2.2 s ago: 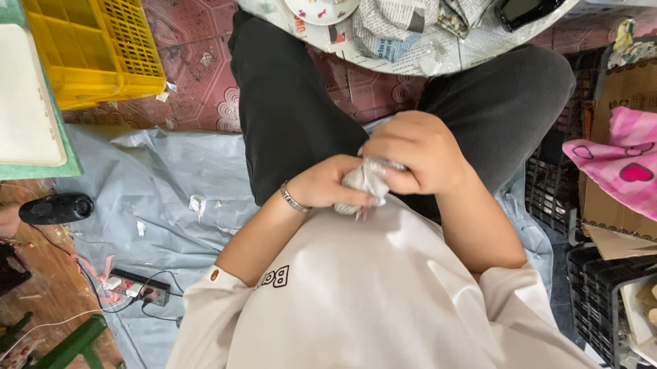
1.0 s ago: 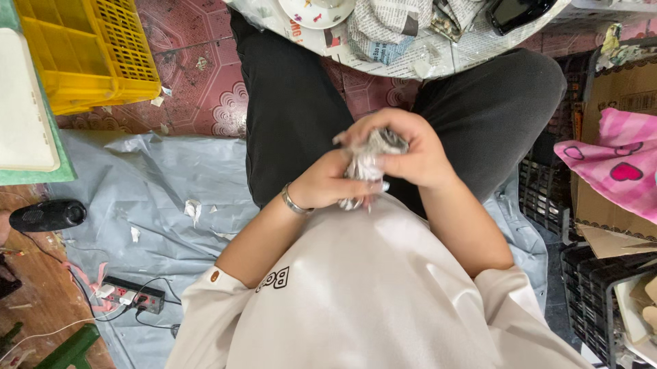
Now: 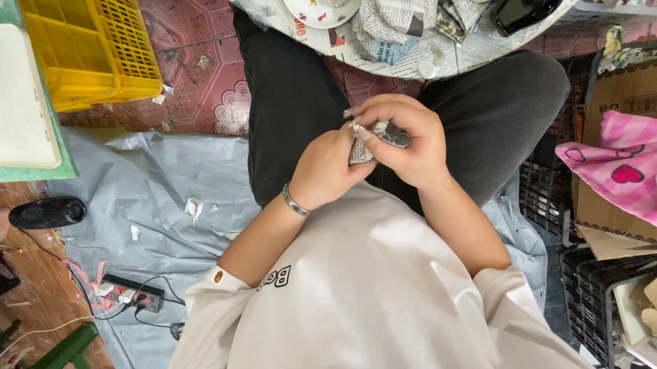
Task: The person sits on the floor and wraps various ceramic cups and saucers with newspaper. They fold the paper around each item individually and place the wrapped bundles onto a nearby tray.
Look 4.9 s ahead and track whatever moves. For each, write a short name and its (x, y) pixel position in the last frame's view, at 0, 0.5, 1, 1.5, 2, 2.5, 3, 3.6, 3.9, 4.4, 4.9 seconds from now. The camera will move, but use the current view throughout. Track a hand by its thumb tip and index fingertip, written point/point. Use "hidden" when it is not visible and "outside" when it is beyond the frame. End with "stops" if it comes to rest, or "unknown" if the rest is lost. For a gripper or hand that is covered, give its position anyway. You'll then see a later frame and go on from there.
small newspaper-wrapped cup: (374, 141) (384, 167) (385, 146) (389, 145) (359, 145) (356, 144) (367, 127) (364, 145) (356, 153) (355, 82) outside
left hand: (373, 161)/(364, 130) (388, 188)/(381, 133) (364, 143)/(388, 117) (369, 146)/(384, 130) (355, 162)/(348, 147) (358, 161)/(357, 141) (356, 131)/(366, 110) (349, 153)/(366, 154) (350, 150)/(367, 154) (354, 101)/(357, 77) (302, 19)/outside
right hand: (364, 136)/(364, 119) (406, 180)/(396, 155) (384, 150)/(380, 79) (387, 175)/(350, 109) (374, 144)/(368, 128) (369, 135)/(367, 131) (381, 129)/(377, 116) (373, 145)/(365, 104) (374, 141)/(367, 107) (369, 81)/(359, 43) outside

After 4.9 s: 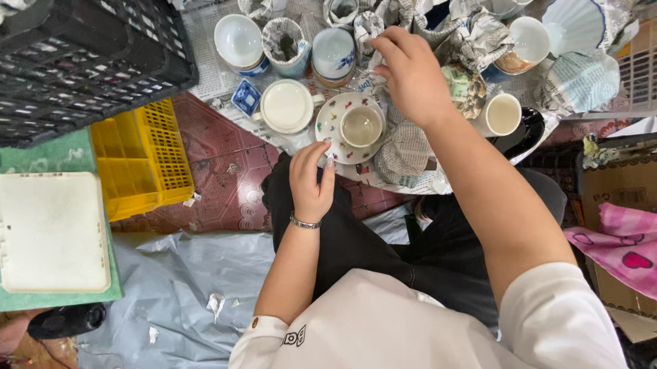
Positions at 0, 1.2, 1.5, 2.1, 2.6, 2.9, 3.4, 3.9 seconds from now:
small newspaper-wrapped cup: (370, 37) (361, 63) stops
left hand: (332, 160)/(327, 142) (330, 149)/(332, 140) (333, 151)/(335, 142) (336, 152)/(336, 145) (404, 189)/(415, 165) (406, 185)/(422, 154) stops
right hand: (377, 71)/(373, 41) (449, 93)/(464, 58) (529, 99)/(562, 64) (545, 148)/(564, 141) (472, 165)/(480, 148) (461, 153)/(478, 138) (471, 148)/(473, 147) (472, 165)/(475, 160)

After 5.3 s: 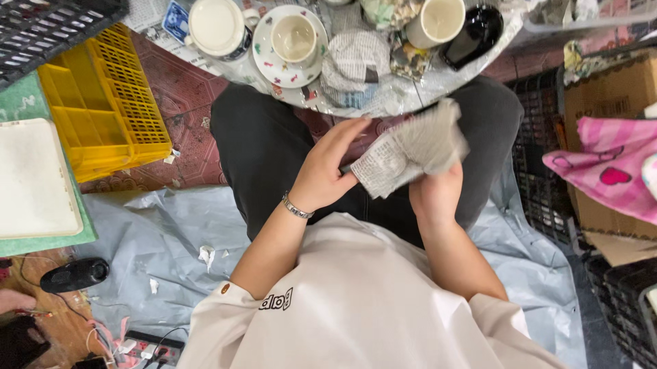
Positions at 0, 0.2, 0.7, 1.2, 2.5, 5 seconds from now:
folded newspaper sheet: (411, 152) (404, 151) (399, 133) (353, 127) (276, 144) (219, 152)
left hand: (362, 169)/(368, 124) (367, 179)/(375, 132) (349, 147)/(351, 147) (356, 156)/(340, 162) (360, 193)/(352, 185) (262, 181)/(259, 178)
right hand: (430, 143)/(425, 130) (436, 137)/(432, 136) (435, 131)/(452, 125) (389, 162)/(380, 158) (369, 171)/(370, 156) outside

